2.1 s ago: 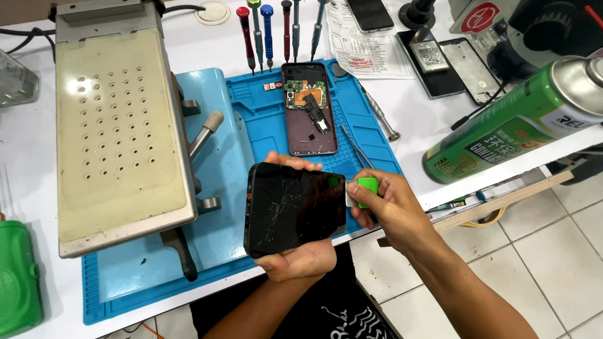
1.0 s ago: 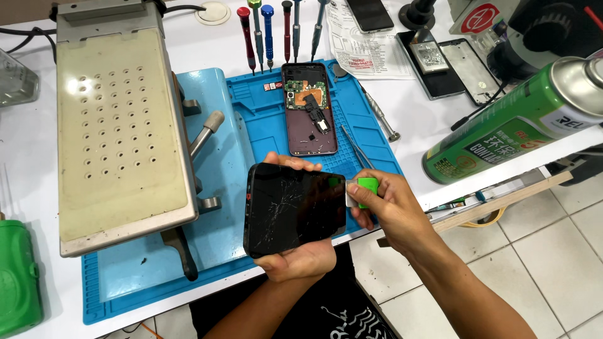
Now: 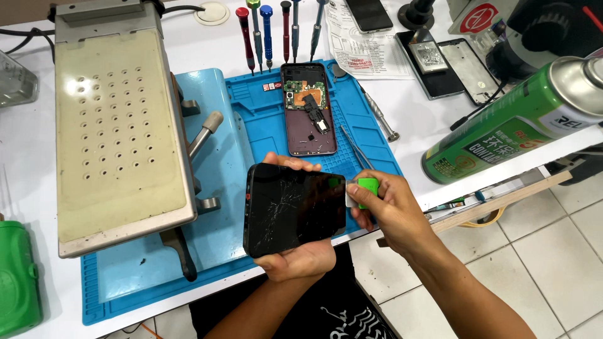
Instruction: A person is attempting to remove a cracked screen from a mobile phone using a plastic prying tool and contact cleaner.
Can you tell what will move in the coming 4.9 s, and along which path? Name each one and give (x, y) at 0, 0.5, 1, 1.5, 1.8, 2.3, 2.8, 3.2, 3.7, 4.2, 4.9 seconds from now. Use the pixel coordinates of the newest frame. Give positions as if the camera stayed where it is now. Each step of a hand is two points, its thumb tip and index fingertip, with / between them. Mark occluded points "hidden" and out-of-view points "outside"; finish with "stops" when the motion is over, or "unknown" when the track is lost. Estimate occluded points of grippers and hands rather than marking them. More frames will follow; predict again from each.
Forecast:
cracked black phone screen assembly: (295, 209) (297, 211) (298, 212) (297, 212) (297, 211) (296, 211) (308, 226) (318, 206) (331, 190) (324, 189) (323, 190)
green-handled metal pry blade: (364, 190) (365, 193) (365, 194) (364, 193) (364, 193) (363, 193) (381, 198) (411, 177) (404, 202) (389, 200) (388, 199)
left hand: (257, 258)/(273, 158) (262, 262)/(277, 160) (264, 267)/(277, 160) (261, 265)/(276, 162) (260, 262)/(275, 160) (260, 262)/(275, 159) (269, 289)/(286, 174) (270, 241)/(316, 150) (270, 158)/(356, 150) (265, 155)/(341, 139) (267, 158)/(343, 144)
right hand: (345, 187)/(353, 196) (347, 188)/(354, 201) (347, 189)/(356, 203) (346, 189)/(355, 203) (345, 188)/(356, 204) (345, 188)/(355, 202) (363, 193)/(364, 207) (400, 180)/(400, 178) (393, 201)/(392, 212) (377, 200)/(384, 217) (377, 199)/(396, 222)

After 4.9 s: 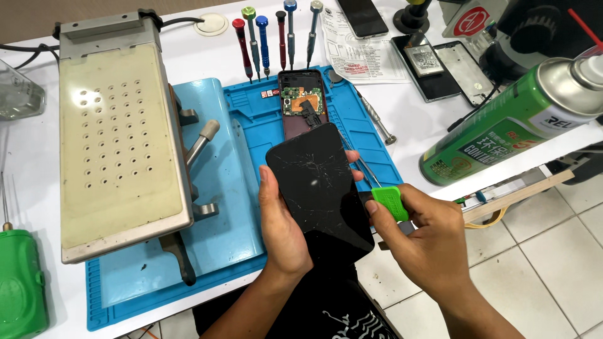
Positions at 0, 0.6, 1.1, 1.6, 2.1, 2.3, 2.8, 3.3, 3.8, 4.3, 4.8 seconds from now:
cracked black phone screen assembly: (319, 195) (316, 195) (322, 206) (326, 193) (339, 176) (358, 181) (373, 219) (362, 209) (356, 204) (360, 208) (360, 212)
green-handled metal pry blade: (384, 202) (373, 191) (367, 175) (362, 152) (355, 130) (366, 139) (345, 190) (339, 199) (349, 208) (353, 221) (357, 230)
left hand: (264, 165)/(338, 150) (264, 175)/(334, 153) (267, 168)/(331, 153) (270, 146)/(318, 136) (329, 147)/(313, 139) (326, 158)/(298, 133) (358, 201)/(344, 180) (342, 202)/(335, 194) (344, 210)/(337, 197) (329, 216)/(342, 214) (340, 222)/(342, 221)
right hand: (374, 202)/(393, 225) (361, 185)/(371, 203) (351, 177)/(362, 196) (381, 177)/(370, 171) (396, 170)/(370, 174) (430, 149)/(398, 169) (399, 163)/(388, 189) (390, 164)/(378, 193) (394, 174)/(379, 198) (405, 165)/(384, 175) (358, 185)/(344, 163)

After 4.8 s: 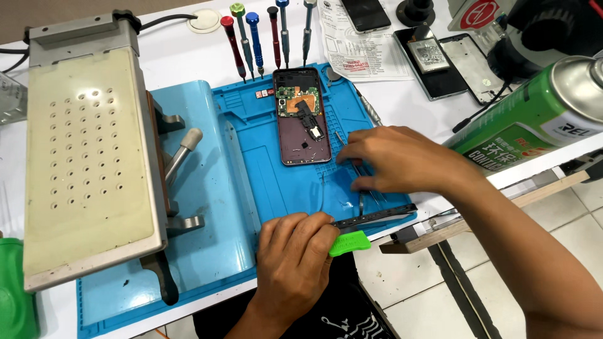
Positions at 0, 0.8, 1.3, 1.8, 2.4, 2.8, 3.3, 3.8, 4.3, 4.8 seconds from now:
thin blue plastic pry card: (341, 191) (341, 194) (383, 240) (371, 254) (364, 252) stops
right hand: (355, 189)/(341, 165) (347, 198)/(355, 181) (407, 234)/(401, 228) (389, 262)/(387, 246) (388, 258)/(382, 239) (388, 257)/(384, 238) (391, 259)/(384, 240) (392, 259)/(385, 240) (389, 256)/(387, 239) (387, 255)/(385, 238)

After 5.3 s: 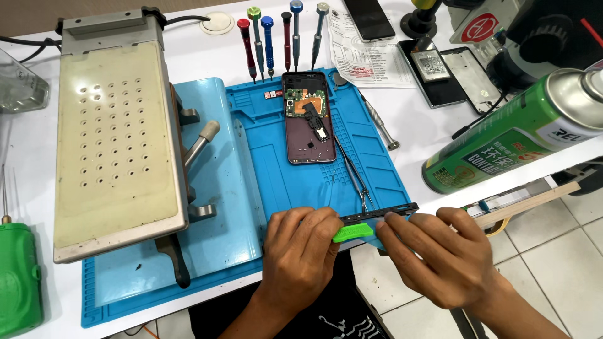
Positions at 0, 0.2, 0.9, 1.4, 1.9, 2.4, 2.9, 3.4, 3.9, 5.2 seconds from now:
cracked black phone screen assembly: (354, 218) (353, 218) (352, 217) (357, 219) (363, 218) (336, 224) (381, 197) (329, 195) (322, 207) (327, 235)
green-handled metal pry blade: (353, 232) (353, 231) (351, 230) (356, 199) (360, 180) (350, 179) stops
thin blue plastic pry card: (376, 235) (375, 240) hidden hidden hidden hidden (440, 166) (389, 180) (374, 204) (373, 190)
left hand: (344, 227)/(341, 223) (344, 227)/(340, 223) (339, 227)/(339, 224) (349, 206)/(346, 196) (356, 166)/(358, 147) (304, 250)/(312, 201) (344, 198)/(311, 148) (274, 189)/(323, 125) (271, 159)/(324, 137) (283, 183)/(339, 165)
right hand: (387, 240)/(380, 226) (383, 235)/(372, 222) (376, 227)/(367, 215) (384, 225)/(372, 219) (389, 226)/(374, 222) (386, 210)/(370, 211) (420, 172)/(422, 171) (368, 177)/(370, 180) (361, 205)/(365, 214) (359, 188)/(362, 200)

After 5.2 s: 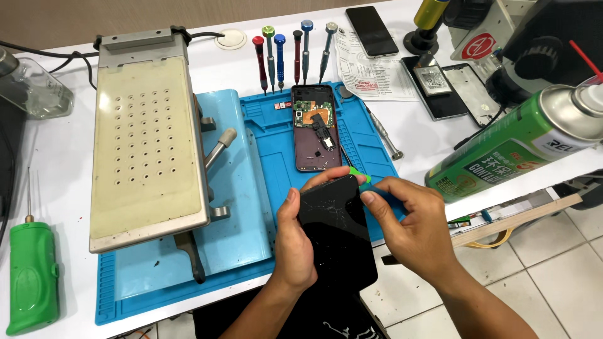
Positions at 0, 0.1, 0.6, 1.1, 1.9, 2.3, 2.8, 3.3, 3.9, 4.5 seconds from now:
cracked black phone screen assembly: (335, 235) (336, 237) (335, 239) (335, 239) (342, 205) (346, 208) (346, 207) (336, 198) (328, 196) (328, 187)
thin blue plastic pry card: (379, 194) (379, 193) (378, 192) (376, 192) (392, 205) (395, 212) (395, 214) (377, 205) (374, 218) (382, 213)
left hand: (295, 186)/(347, 170) (298, 187)/(349, 174) (298, 192)/(350, 178) (299, 196)/(350, 181) (296, 153)/(351, 138) (302, 152)/(357, 139) (302, 150)/(354, 138) (298, 158)/(347, 138) (298, 182)/(350, 165) (294, 166)/(348, 153)
right hand: (365, 192)/(368, 204) (366, 191)/(370, 205) (367, 192)/(371, 204) (365, 192)/(371, 205) (379, 204)/(403, 224) (384, 210)/(412, 222) (384, 219)/(390, 226) (365, 211)/(371, 217) (371, 218)/(364, 220) (384, 213)/(372, 220)

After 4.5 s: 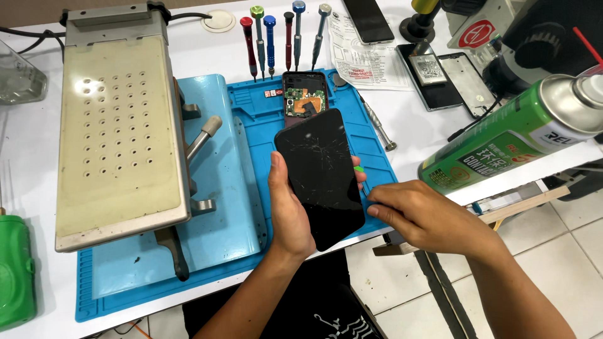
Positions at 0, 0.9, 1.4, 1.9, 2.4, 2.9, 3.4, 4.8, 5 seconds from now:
cracked black phone screen assembly: (319, 179) (317, 174) (320, 174) (319, 175) (322, 177) (328, 179) (332, 181) (324, 177) (317, 175)
thin blue plastic pry card: (374, 206) (381, 217) (379, 221) (381, 227) (377, 231) (380, 236) (382, 238) (395, 210) (391, 208)
left hand: (283, 157)/(340, 143) (273, 144)/(330, 135) (277, 140)/(337, 134) (276, 142)/(337, 139) (276, 142)/(340, 143) (280, 142)/(357, 154) (286, 140)/(361, 153) (265, 148)/(333, 135) (256, 150)/(328, 134)
right hand: (377, 206)/(364, 213) (380, 221)/(390, 245) (374, 225)/(382, 249) (378, 229)/(378, 252) (373, 233)/(383, 259) (372, 242)/(401, 264) (376, 248)/(397, 265) (406, 199)/(398, 208) (404, 195)/(392, 191)

